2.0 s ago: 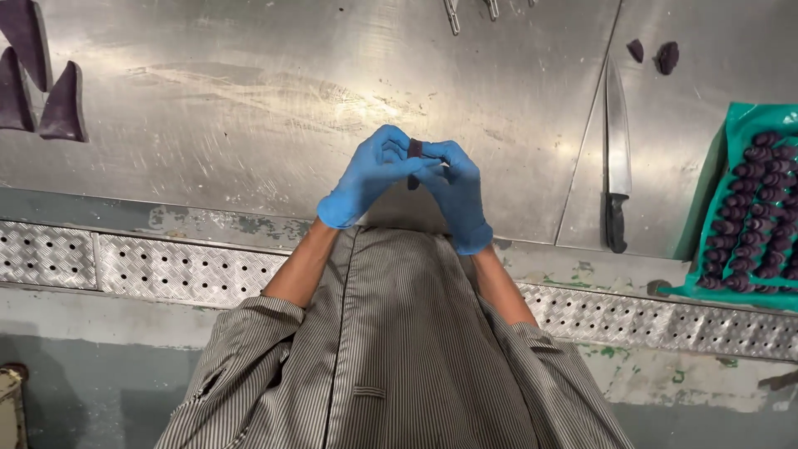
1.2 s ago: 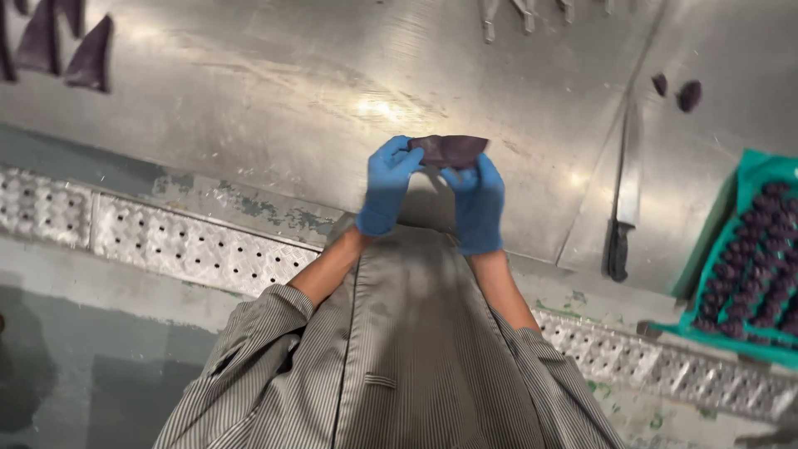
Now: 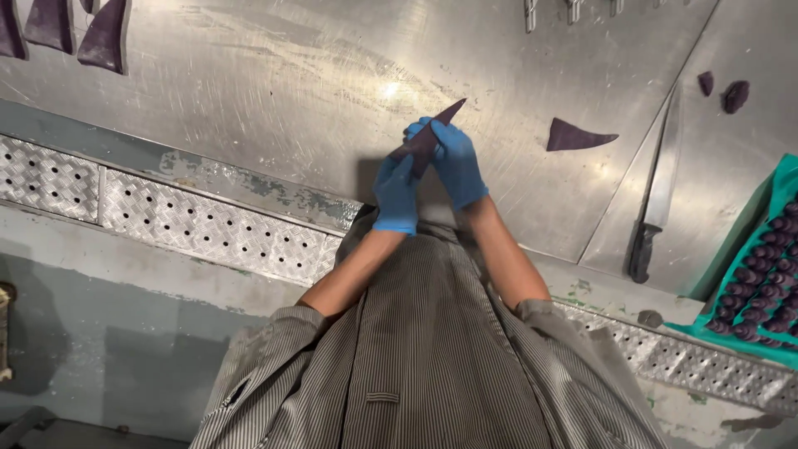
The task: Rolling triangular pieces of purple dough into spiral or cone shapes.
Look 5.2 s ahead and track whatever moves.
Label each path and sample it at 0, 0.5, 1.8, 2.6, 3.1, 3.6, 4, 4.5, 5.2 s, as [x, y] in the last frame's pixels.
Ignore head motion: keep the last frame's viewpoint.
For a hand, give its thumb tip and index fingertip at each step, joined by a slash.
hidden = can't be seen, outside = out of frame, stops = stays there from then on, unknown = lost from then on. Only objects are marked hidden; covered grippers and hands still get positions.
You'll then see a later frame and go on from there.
purple dough piece: [425, 141] [438, 143] [457, 88] [435, 112] [429, 108] [426, 105] [421, 102] stops
left hand: [407, 158]/[406, 151] [431, 209]/[431, 175] [457, 219]/[448, 174] [405, 160]/[409, 152] [411, 145]/[407, 138] [402, 136]/[401, 125] [403, 153]/[402, 141] stops
right hand: [438, 123]/[420, 121] [438, 124]/[430, 120] outside [445, 168]/[443, 152] [434, 152]/[436, 146] [437, 147]/[439, 144] [421, 156]/[423, 143] [414, 147]/[423, 142] [413, 152]/[420, 143]

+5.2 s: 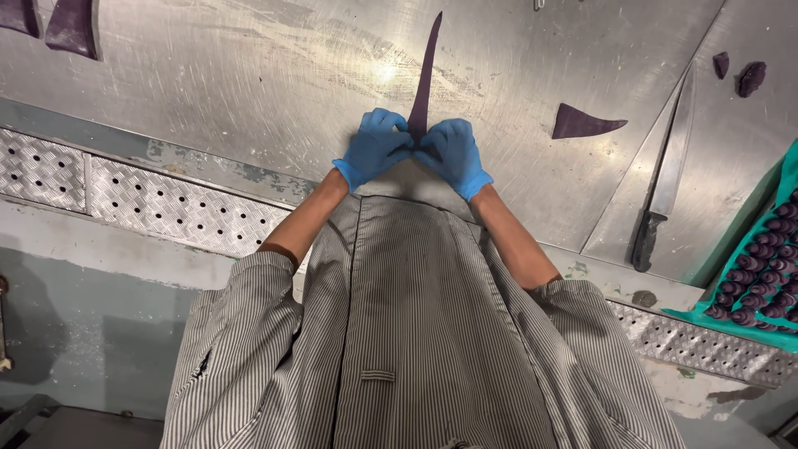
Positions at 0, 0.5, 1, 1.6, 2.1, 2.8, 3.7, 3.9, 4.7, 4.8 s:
purple dough piece: [421, 100] [422, 107] [424, 107] [423, 108] [423, 108] [424, 106] [447, 134] [460, 166] [500, 277] [507, 287]
left hand: [409, 154]/[408, 145] [409, 153]/[407, 146] [410, 150]/[409, 140] [412, 144]/[412, 132] [414, 138]/[414, 123] [418, 133]/[419, 115] [432, 130]/[449, 128] [445, 170]/[462, 162] [486, 281]/[502, 258] [491, 292]/[507, 273]
right hand: [418, 155]/[425, 145] [424, 154]/[423, 139] [420, 152]/[420, 138] [418, 147]/[419, 131] [420, 139]/[421, 124] [423, 130]/[424, 115] [455, 146]/[462, 98] [460, 183]/[475, 131] [502, 295]/[538, 256] [507, 303]/[542, 265]

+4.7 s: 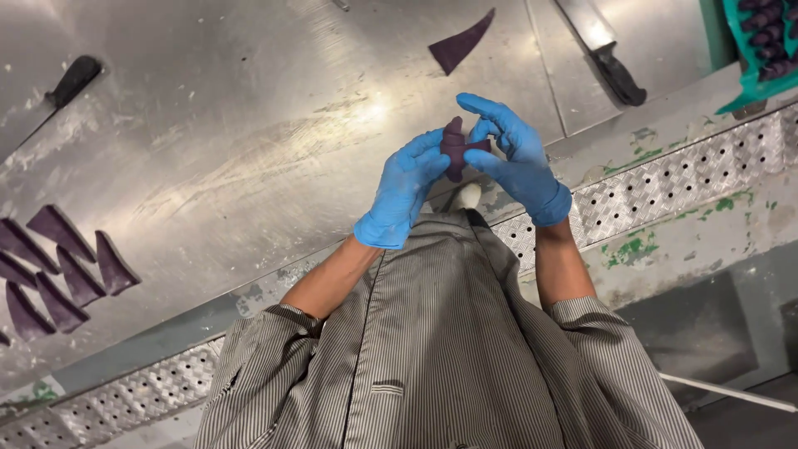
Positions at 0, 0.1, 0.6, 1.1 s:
purple dough piece: [455, 148] [470, 152] [546, 184] [576, 206]
left hand: [445, 161]/[453, 132] [458, 166]/[469, 142] [534, 195]/[538, 169] [566, 218]/[568, 188]
right hand: [466, 161]/[463, 102] [481, 166]/[480, 107] [552, 198]/[566, 138] [586, 221]/[603, 162]

